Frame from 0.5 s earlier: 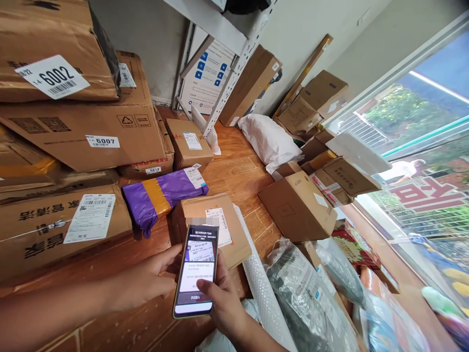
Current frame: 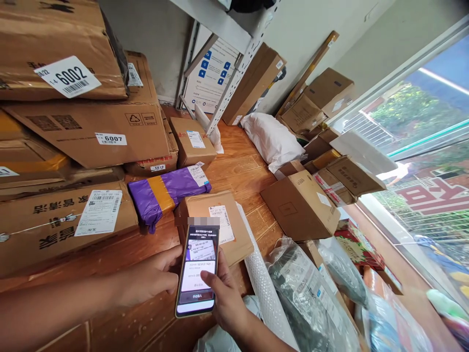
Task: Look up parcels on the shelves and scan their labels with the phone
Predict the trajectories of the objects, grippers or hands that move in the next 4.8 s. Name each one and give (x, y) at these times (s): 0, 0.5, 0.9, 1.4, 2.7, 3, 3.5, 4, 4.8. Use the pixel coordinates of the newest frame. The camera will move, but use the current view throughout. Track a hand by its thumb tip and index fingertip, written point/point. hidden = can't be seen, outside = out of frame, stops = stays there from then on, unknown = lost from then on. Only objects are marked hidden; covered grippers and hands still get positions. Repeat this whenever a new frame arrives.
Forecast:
smartphone: (199, 269) (200, 270) (198, 268) (199, 265) (200, 190) (201, 190) (201, 190) (202, 195) (204, 208)
left hand: (184, 286)/(205, 259) (184, 289)/(205, 263) (194, 280)/(207, 258) (190, 281)/(207, 257) unknown
right hand: (202, 274)/(205, 249) (198, 288)/(206, 247) (200, 305)/(205, 254) (190, 300)/(204, 250) (214, 182)/(201, 182) (214, 182)/(201, 183) (213, 182)/(201, 183) (206, 194)/(205, 186) (209, 222)/(209, 197)

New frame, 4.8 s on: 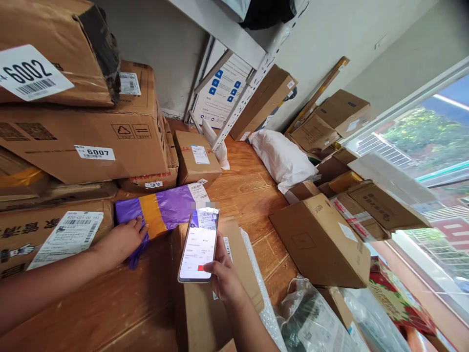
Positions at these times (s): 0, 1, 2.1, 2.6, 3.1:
smartphone: (199, 244) (193, 267) (136, 330) outside outside
right hand: (204, 269)/(208, 229) (196, 297)/(202, 246) outside/(146, 313) outside/(60, 340) (29, 299)/(34, 280)

